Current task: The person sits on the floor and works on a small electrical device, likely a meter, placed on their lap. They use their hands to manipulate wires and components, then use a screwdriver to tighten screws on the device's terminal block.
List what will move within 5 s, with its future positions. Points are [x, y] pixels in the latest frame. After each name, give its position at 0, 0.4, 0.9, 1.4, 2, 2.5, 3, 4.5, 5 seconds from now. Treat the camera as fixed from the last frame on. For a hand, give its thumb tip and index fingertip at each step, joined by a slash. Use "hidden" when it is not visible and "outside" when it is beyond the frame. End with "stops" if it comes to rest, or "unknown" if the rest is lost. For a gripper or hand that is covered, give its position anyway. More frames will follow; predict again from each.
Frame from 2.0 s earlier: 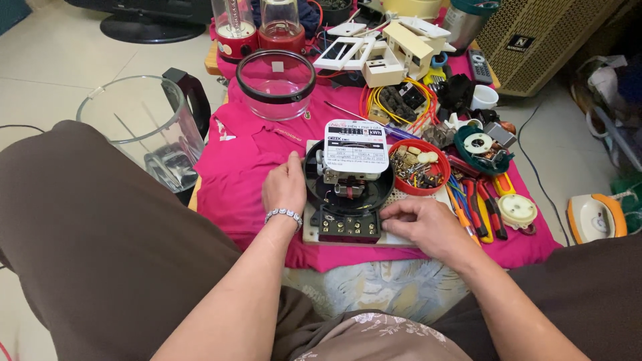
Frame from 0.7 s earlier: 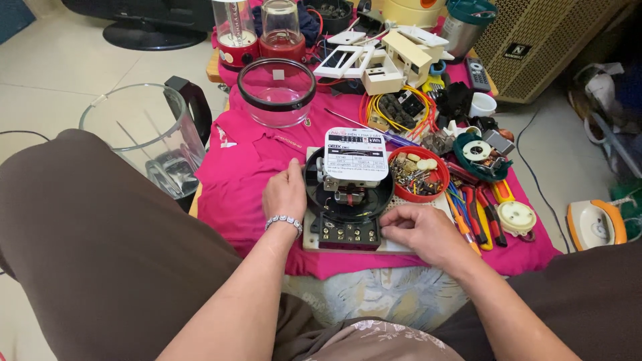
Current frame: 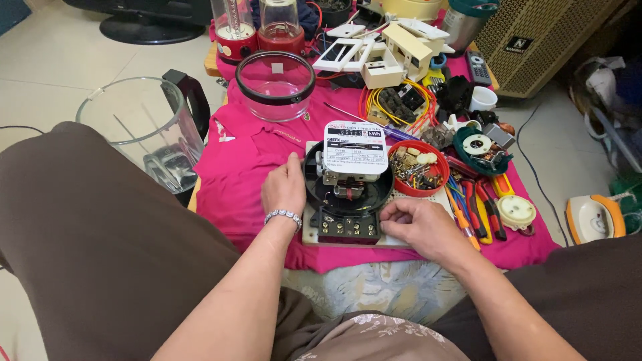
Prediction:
small metal screw: hidden hidden hidden hidden hidden [422, 162] [415, 189] [381, 203] [381, 204]
left hand: [293, 155]/[303, 167] [298, 156]/[297, 165] [299, 173]/[286, 151] [298, 173]/[287, 153] [298, 172]/[287, 153] [299, 173]/[288, 154] [292, 182]/[281, 162] [309, 219]/[313, 212] [309, 221]/[315, 216]
right hand: [384, 233]/[384, 226] [426, 186]/[426, 179] [441, 176]/[421, 175] [434, 174]/[412, 169] [415, 179]/[410, 174] [425, 161]/[423, 151] [417, 197]/[423, 175] [387, 204]/[387, 195] [389, 207]/[387, 198]

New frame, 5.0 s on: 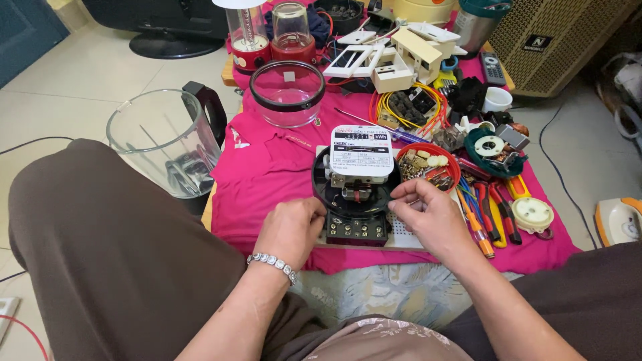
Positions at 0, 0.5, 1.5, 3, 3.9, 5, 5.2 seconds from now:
left hand: [316, 221]/[322, 217] [319, 227]/[324, 218] [319, 227]/[323, 218] [310, 226]/[315, 217] [317, 225]/[321, 218] [379, 205]/[381, 201] [370, 197]/[375, 192]

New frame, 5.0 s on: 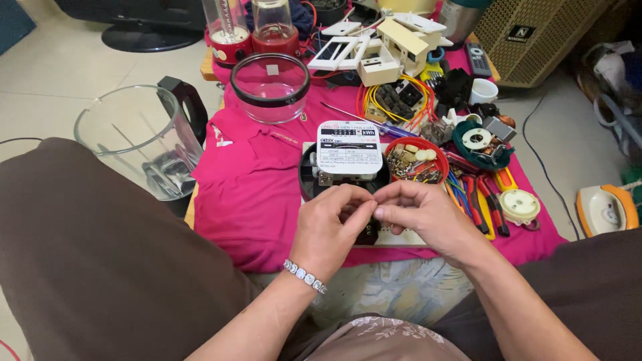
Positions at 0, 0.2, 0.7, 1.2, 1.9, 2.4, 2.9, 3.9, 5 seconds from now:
thin metal pin: hidden hidden hidden hidden hidden hidden [427, 159] [372, 194] [366, 209]
left hand: [370, 205]/[372, 201] [360, 198]/[365, 192] [291, 174]/[287, 167] [295, 170]/[298, 170] [294, 172]/[296, 173] [294, 172]/[297, 173] [294, 172]/[296, 173] [351, 207]/[349, 198] [306, 222]/[307, 212]
right hand: [378, 212]/[373, 199] [392, 205]/[386, 194] [451, 168]/[440, 163] [467, 171]/[442, 169] [445, 158]/[446, 158] [439, 150]/[437, 140] [434, 161]/[435, 158] [381, 196]/[374, 189] [374, 206]/[373, 206]

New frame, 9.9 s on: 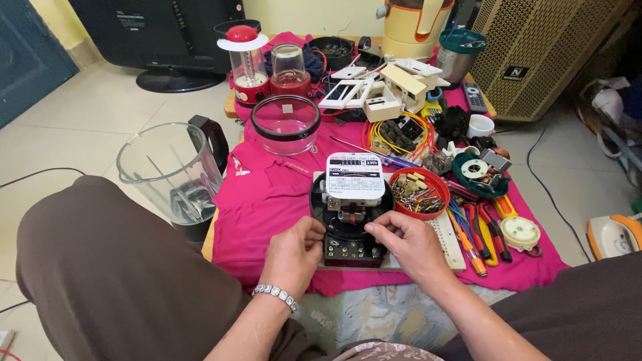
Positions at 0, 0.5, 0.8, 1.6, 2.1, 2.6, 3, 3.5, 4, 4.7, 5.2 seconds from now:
left hand: [314, 249]/[321, 234] [315, 247]/[318, 242] [315, 247]/[311, 243] [315, 249]/[318, 240] [319, 248]/[322, 239] [318, 247]/[323, 240] [316, 247]/[320, 242] [316, 248]/[320, 241] [315, 248]/[316, 239] [318, 245]/[322, 240] [320, 245]/[323, 236]

